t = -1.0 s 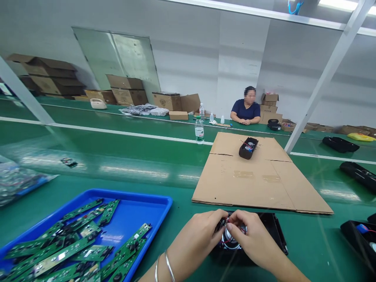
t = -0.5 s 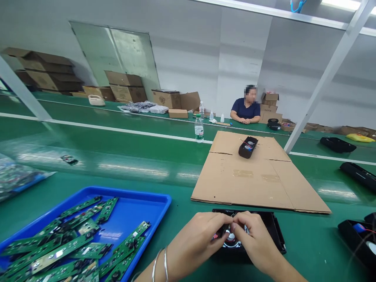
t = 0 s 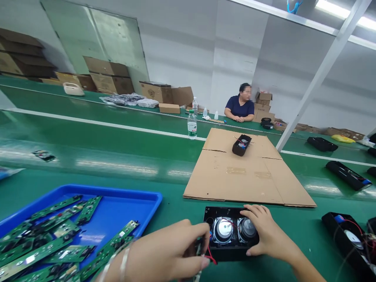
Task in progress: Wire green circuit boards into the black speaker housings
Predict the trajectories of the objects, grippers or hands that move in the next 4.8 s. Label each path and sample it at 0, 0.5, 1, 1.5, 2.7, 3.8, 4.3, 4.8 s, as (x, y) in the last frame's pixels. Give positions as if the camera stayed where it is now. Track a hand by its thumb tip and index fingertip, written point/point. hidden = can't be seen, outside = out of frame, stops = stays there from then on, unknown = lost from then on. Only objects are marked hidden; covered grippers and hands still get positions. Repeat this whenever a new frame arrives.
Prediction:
black speaker housing: (232, 233) (239, 231) stops
green circuit board: (199, 251) (218, 228) (219, 219) (222, 221) (224, 221) (220, 225) (222, 216) (222, 217)
left hand: (207, 263)/(202, 264) (223, 215)/(220, 220) (226, 212)/(222, 217) (224, 215)/(227, 214) (225, 218)/(231, 217) (218, 226)/(219, 228) (224, 211)/(223, 210) (225, 213)/(224, 212)
right hand: (249, 257)/(239, 214) (230, 223)/(223, 224) (228, 232)/(225, 234) (227, 228)/(223, 234) (229, 225)/(228, 227) (222, 236)/(220, 228) (232, 230)/(225, 235) (229, 228)/(227, 234)

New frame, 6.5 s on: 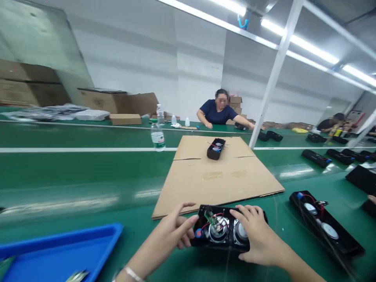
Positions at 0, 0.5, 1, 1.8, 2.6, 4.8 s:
black speaker housing: (228, 229) (345, 200) (327, 202) (327, 202) (327, 202) hidden
black speaker housing: (216, 148) (216, 148) (216, 148) (213, 148) (202, 213) (218, 229)
right hand: (242, 258)/(231, 211) (339, 201)/(346, 185) unknown

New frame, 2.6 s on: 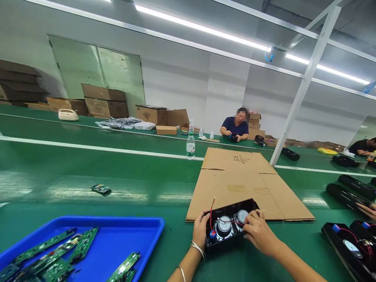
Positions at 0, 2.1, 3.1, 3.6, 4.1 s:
black speaker housing: (231, 225) (247, 245) stops
green circuit board: hidden (192, 195) (210, 210) (216, 214) (218, 216)
left hand: (211, 213)/(214, 214) (192, 198)/(186, 200) (212, 210)/(209, 202) (220, 218)/(223, 208) (225, 221)/(228, 212)
right hand: (247, 235)/(244, 236) (227, 209)/(222, 216) (228, 211)/(225, 206) (222, 218)/(218, 227) (225, 221)/(224, 230)

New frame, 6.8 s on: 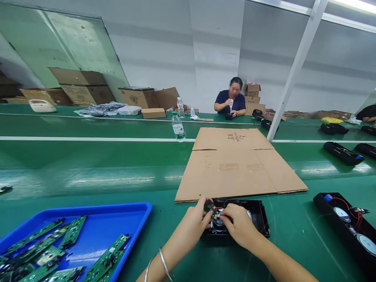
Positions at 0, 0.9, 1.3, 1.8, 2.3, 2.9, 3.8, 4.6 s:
green circuit board: (214, 211) (213, 212) (213, 212) (210, 214) (215, 215) (206, 216) (213, 210) (213, 211)
left hand: (213, 211)/(214, 205) (213, 211)/(218, 206) (214, 210)/(219, 207) (211, 209)/(217, 207) (212, 214)/(220, 213) (211, 217)/(215, 214) (213, 209)/(216, 204) (215, 210)/(218, 200)
right hand: (222, 215)/(218, 222) (223, 215)/(222, 224) (223, 216)/(222, 223) (220, 218)/(220, 226) (221, 214)/(221, 210) (222, 210)/(219, 209) (223, 217)/(221, 221) (221, 219)/(220, 226)

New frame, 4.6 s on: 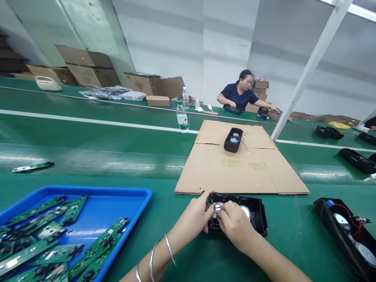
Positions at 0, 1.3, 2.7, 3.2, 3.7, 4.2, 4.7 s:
black speaker housing: (236, 215) (236, 215) (341, 202) (350, 206) stops
green circuit board: (214, 205) (220, 207) (365, 192) (365, 192) (365, 192) (365, 192) hidden
black speaker housing: (233, 139) (233, 139) (233, 139) (233, 139) (237, 140) (236, 149) (237, 197)
left hand: (214, 204)/(218, 194) (220, 205)/(226, 203) unknown
right hand: (220, 213)/(218, 220) (225, 210)/(222, 201) (328, 209)/(340, 195) (297, 190)/(299, 180) (260, 184)/(259, 179) (259, 184)/(258, 179) (261, 183)/(261, 178)

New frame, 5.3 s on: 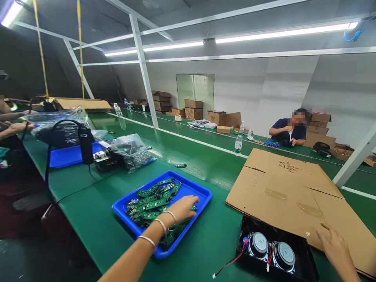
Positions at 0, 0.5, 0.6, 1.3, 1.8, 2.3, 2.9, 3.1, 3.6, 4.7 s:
black speaker housing: (275, 252) (275, 252) (275, 252) (275, 252) (275, 252) (275, 252) (275, 252) (275, 252) (270, 249) (279, 245)
green circuit board: hidden (189, 210) (192, 208) (255, 224) (252, 220) (252, 221) (256, 225) (255, 228) (247, 227) (256, 232)
left hand: (195, 215)/(201, 208) (188, 216)/(188, 214) (197, 215)/(198, 211) (259, 223)/(259, 216) (256, 219)/(260, 214) (254, 224)/(259, 215) (256, 236)/(266, 229) (256, 246)/(265, 237) (253, 237)/(251, 227) (262, 236)/(259, 229)
right hand: (318, 228)/(317, 224) (226, 264)/(217, 266) (241, 250)/(231, 248) (262, 228)/(257, 229) (257, 231)/(254, 233) (262, 231)/(257, 238) (259, 232)/(257, 242) (255, 233)/(259, 246) outside/(270, 234) (272, 258)/(267, 261)

